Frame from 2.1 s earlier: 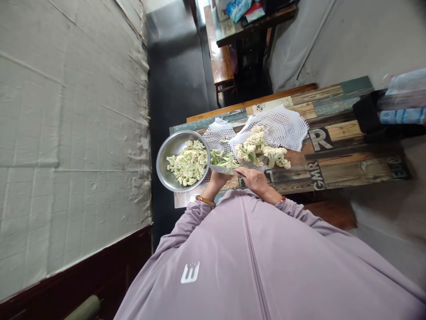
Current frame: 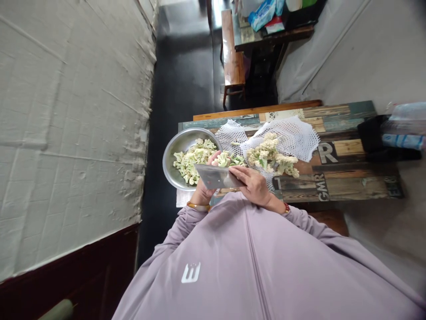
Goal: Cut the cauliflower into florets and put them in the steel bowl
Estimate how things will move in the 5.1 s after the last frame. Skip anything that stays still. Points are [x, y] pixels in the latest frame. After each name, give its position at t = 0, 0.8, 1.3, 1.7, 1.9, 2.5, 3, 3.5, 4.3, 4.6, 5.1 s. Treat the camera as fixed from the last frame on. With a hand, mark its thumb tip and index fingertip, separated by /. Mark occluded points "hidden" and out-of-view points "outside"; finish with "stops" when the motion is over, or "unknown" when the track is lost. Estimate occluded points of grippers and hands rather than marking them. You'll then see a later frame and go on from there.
steel cleaver: [216, 176] [208, 166] [195, 166] [203, 152] [202, 151] [197, 155] [200, 146] [201, 150] [208, 154] [206, 156] [199, 150]
small cauliflower branch: [223, 160] [211, 159] [200, 158] [196, 166] [193, 166] [185, 165] [181, 168] [187, 166] [195, 164] [199, 165] [201, 164]
left hand: [219, 161]/[224, 152] [213, 164]/[211, 151] [202, 163]/[200, 151] [196, 165]/[195, 153] [193, 167]/[193, 154] [187, 170]/[188, 158] [177, 170]/[181, 162] [182, 165]/[185, 160] [198, 166]/[195, 157] [201, 168]/[197, 157] [205, 167]/[199, 158]
right hand: [238, 181]/[228, 170] [228, 179]/[216, 161] [215, 175]/[205, 162] [206, 168]/[209, 174] [204, 167]/[204, 173] [199, 170]/[201, 174] [201, 160]/[205, 164] [200, 167]/[202, 172] [213, 173]/[213, 175] [214, 174]/[208, 168] [211, 169]/[204, 162]

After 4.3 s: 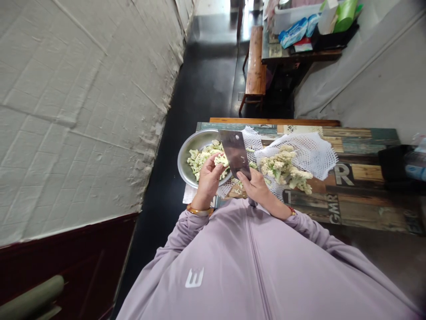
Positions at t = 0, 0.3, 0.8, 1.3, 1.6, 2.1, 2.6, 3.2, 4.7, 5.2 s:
steel cleaver: [235, 154] [232, 155] [226, 148] [218, 152] [219, 161] [225, 151] [230, 163] [235, 140] [313, 165] [329, 180]
small cauliflower branch: [221, 161] [223, 163] [224, 162] [220, 163] [225, 163] [226, 161] [228, 170] hidden hidden hidden
left hand: [224, 163]/[221, 154] [226, 166]/[222, 155] [228, 165]/[223, 156] [225, 165]/[220, 162] [228, 169]/[224, 161] [228, 167]/[228, 158] [230, 177]/[234, 167] [208, 160]/[205, 155] [234, 182]/[234, 174] [276, 171]/[281, 165]
right hand: [238, 172]/[236, 175] [239, 174]/[232, 167] [235, 169]/[228, 161] [230, 170]/[224, 167] [229, 171]/[223, 169] [235, 166]/[230, 166] [241, 173]/[236, 175] [238, 155]/[236, 156] [304, 173]/[299, 174] [322, 187]/[315, 189]

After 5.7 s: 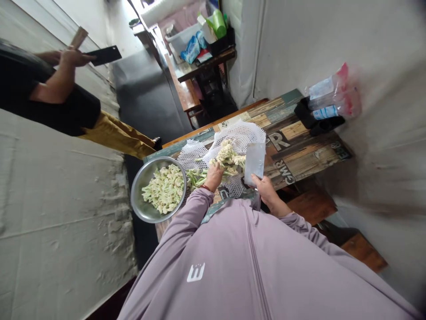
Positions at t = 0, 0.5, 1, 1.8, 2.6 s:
steel cleaver: [254, 164] [240, 164] [262, 155] [306, 185] [286, 151]
long-stemmed cauliflower branch: [217, 164] [209, 179] [237, 170] [266, 189] [265, 166]
left hand: [221, 175]/[225, 174] [211, 183]/[211, 184] [237, 175]/[237, 177] [268, 193]/[267, 193] [267, 169]/[267, 169]
right hand: [249, 174]/[249, 176] [239, 176]/[239, 176] [258, 171]/[257, 175] [294, 199]/[288, 199] [289, 168]/[284, 173]

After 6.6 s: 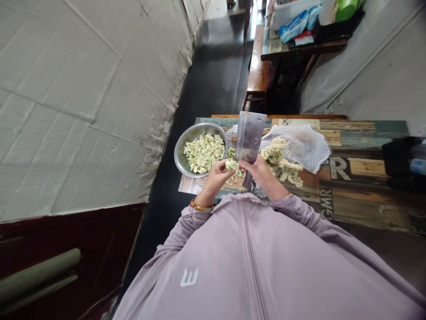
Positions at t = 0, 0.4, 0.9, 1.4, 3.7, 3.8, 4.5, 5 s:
steel cleaver: [250, 138] [248, 136] [250, 134] [222, 148] [222, 145] [222, 145] [221, 146] [220, 148]
long-stemmed cauliflower branch: [232, 165] [231, 165] [212, 160] [209, 154] [209, 156] [209, 156] [210, 155] [213, 158]
left hand: [237, 172]/[232, 162] [227, 165]/[230, 157] [209, 161]/[210, 156] [205, 156]/[208, 149] [208, 156]/[208, 148] unknown
right hand: [238, 162]/[239, 159] [237, 158]/[238, 156] [233, 153]/[232, 160] [227, 163]/[226, 168] [224, 164]/[231, 172] [224, 164]/[230, 172] [225, 163]/[225, 166] [225, 164]/[223, 163]

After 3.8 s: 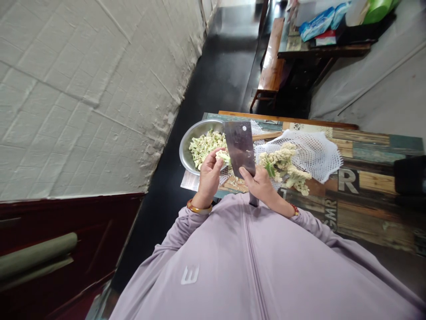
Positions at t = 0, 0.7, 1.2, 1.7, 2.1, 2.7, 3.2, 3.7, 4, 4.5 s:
steel cleaver: [240, 148] [238, 148] [236, 150] [234, 150] [230, 151] [227, 151] [222, 147] [223, 140] [214, 139] [210, 141]
long-stemmed cauliflower branch: [223, 157] [225, 157] [227, 160] [228, 161] [226, 161] [223, 161] [220, 158] [214, 152] [212, 151] [210, 153]
right hand: [240, 168]/[245, 178] [241, 168]/[239, 171] [240, 168]/[237, 166] [239, 168]/[235, 164] [235, 169]/[231, 164] [233, 167]/[227, 164] [227, 162]/[225, 159] [222, 154]/[224, 161] [219, 153]/[220, 158] [215, 153]/[216, 158]

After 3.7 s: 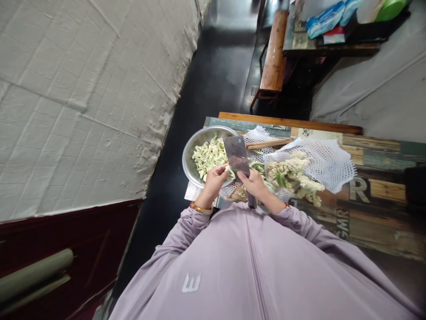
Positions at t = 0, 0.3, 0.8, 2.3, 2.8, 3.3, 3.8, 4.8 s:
steel cleaver: [236, 156] [226, 154] [221, 156] [301, 156] [360, 201] [358, 206] [317, 179] [282, 189]
cauliflower branch with pale stem: hidden hidden hidden hidden [280, 168] [278, 174] [276, 181] [273, 187]
left hand: [233, 170]/[234, 167] [231, 170]/[229, 163] [229, 174]/[224, 166] [228, 162]/[228, 161] [277, 171]/[276, 169] unknown
right hand: [237, 173]/[239, 179] [232, 171]/[233, 175] [227, 170]/[229, 175] [290, 164]/[286, 164] [341, 203]/[332, 200] [342, 208]/[329, 204] [308, 193]/[299, 191] [286, 199]/[278, 190]

